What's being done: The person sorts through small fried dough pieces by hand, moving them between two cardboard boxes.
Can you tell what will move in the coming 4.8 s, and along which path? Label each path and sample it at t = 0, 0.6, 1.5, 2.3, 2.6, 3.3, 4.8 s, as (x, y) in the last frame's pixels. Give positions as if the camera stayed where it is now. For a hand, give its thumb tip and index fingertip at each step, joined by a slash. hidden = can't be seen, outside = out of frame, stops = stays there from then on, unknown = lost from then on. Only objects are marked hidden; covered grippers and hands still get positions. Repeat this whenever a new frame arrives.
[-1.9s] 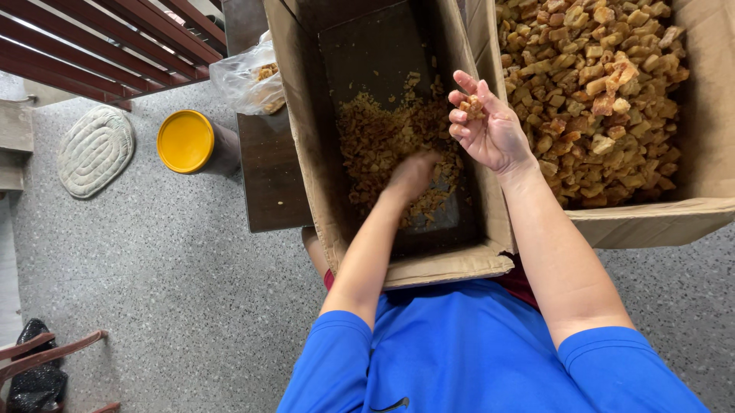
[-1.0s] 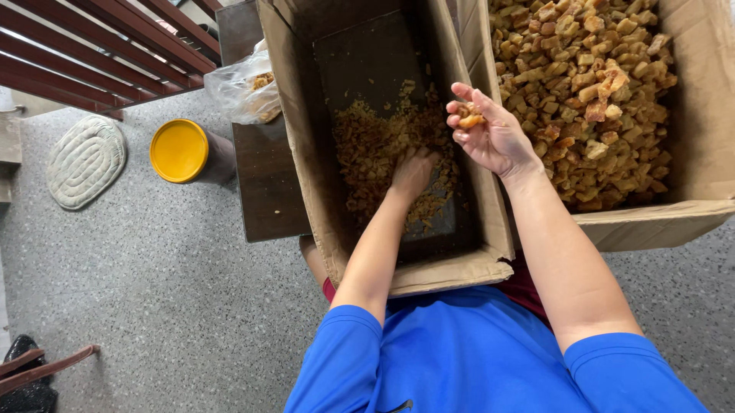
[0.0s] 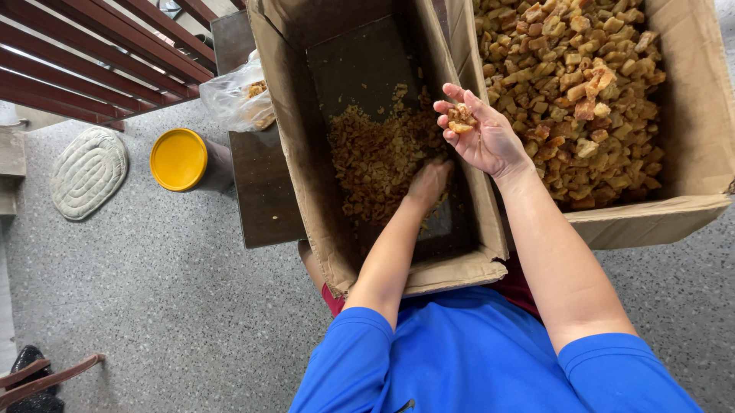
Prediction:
left hand: (441, 170)/(448, 163) (376, 147)/(388, 138) (390, 174)/(395, 163) (361, 163)/(368, 154) (365, 172)/(379, 159) (403, 160)/(415, 151) (393, 130)/(400, 137)

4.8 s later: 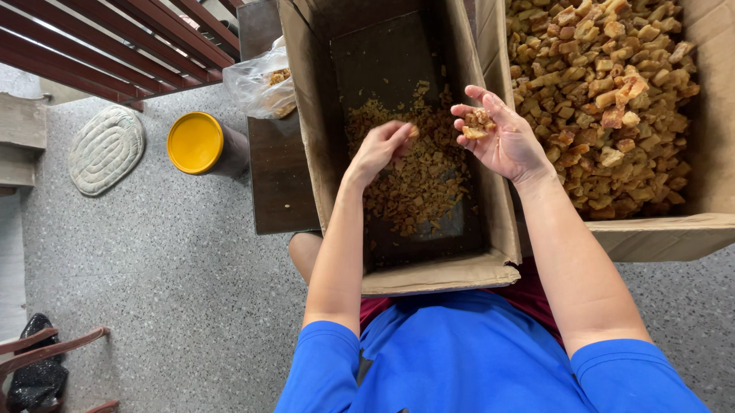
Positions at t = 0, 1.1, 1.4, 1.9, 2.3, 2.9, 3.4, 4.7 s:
handful of fried dough pieces: (478, 124) (480, 118) (480, 122) (479, 118) (480, 119) (474, 117) (448, 129) (459, 131)
left hand: (412, 127)/(418, 134) (404, 152)/(406, 130) (414, 166)/(416, 158) (407, 177)/(408, 162) (413, 175)/(411, 170) (397, 166)/(406, 155) (416, 142)/(420, 137) (413, 169)/(415, 163)
right hand: (492, 93)/(470, 90) (489, 95)/(470, 92) (488, 97)/(470, 95) (488, 95)/(470, 92) (490, 95)/(472, 93) (484, 94)/(467, 92) (457, 95)/(438, 107) (460, 106)/(452, 105)

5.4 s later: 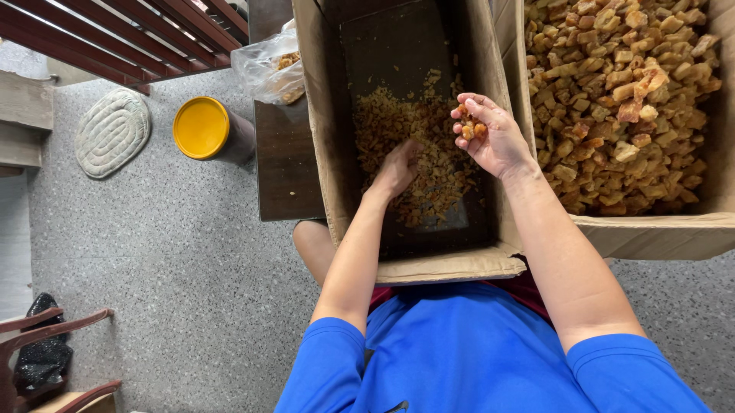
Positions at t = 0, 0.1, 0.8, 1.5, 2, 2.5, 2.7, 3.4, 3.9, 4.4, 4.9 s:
handful of fried dough pieces: (472, 124) (472, 126) (465, 129) (459, 139) (462, 136) (463, 137) (462, 137) (462, 137) (457, 138) (508, 114) hidden
left hand: (414, 168)/(422, 156) (413, 183)/(428, 168) (414, 151)/(411, 168) (378, 164)/(379, 158) (354, 145)/(365, 120) (380, 155)/(388, 145) (374, 139)/(376, 131) (390, 153)/(387, 151) (400, 136)/(399, 137) (363, 117)/(362, 109) (382, 131)/(383, 126)
right hand: (472, 102)/(464, 99) (471, 101)/(463, 99) (467, 104)/(455, 105) (462, 118)/(458, 117) (467, 116)/(462, 115) (468, 116)/(463, 115) (467, 114)/(462, 114) (464, 114)/(460, 115) (468, 110)/(455, 116) (520, 82)/(514, 100) (598, 74)/(608, 60)

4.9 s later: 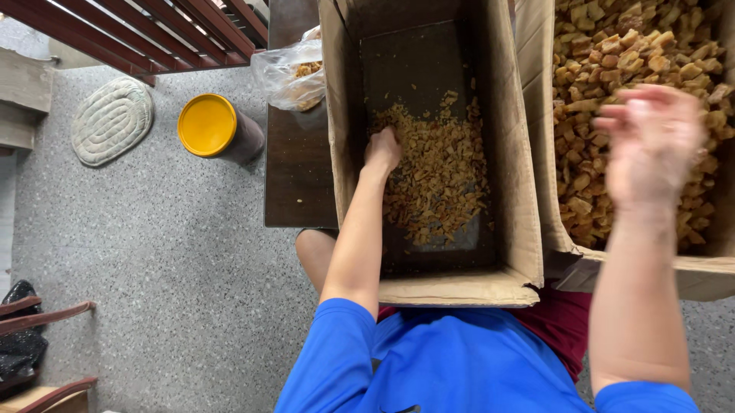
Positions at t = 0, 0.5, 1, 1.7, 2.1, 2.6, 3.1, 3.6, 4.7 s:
handful of fried dough pieces: hidden hidden (466, 164) (481, 158) (480, 159) (491, 147) (484, 154) stops
left hand: (398, 143)/(399, 138) (434, 161)/(437, 157) (453, 144)/(456, 137) (404, 166)/(406, 160) (425, 157)/(428, 159) (376, 96)/(378, 86) (395, 132)/(401, 128) (378, 110)/(386, 104) (386, 156)/(395, 136)
right hand: (626, 110)/(637, 98) (487, 124)/(477, 126) (473, 133)/(457, 137) (484, 132)/(474, 132) (481, 134)/(470, 137) (497, 122)/(483, 135) (497, 126)/(481, 134) (496, 126)/(483, 139) (492, 130)/(483, 136)

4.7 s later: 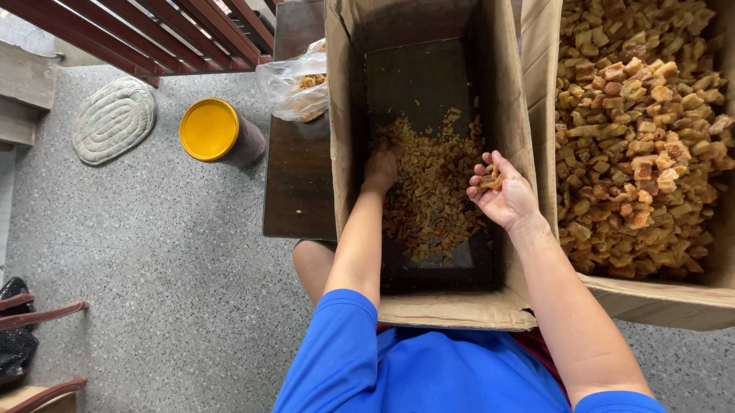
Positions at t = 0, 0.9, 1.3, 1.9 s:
handful of fried dough pieces: (490, 179) (488, 174) (488, 172) (532, 155)
left hand: (389, 170)/(399, 151) (444, 183)/(436, 158) (417, 159)/(414, 146) (384, 149)/(386, 137)
right hand: (497, 153)/(488, 159) (497, 150)/(486, 158) (497, 148)/(487, 155) (563, 132)/(535, 134)

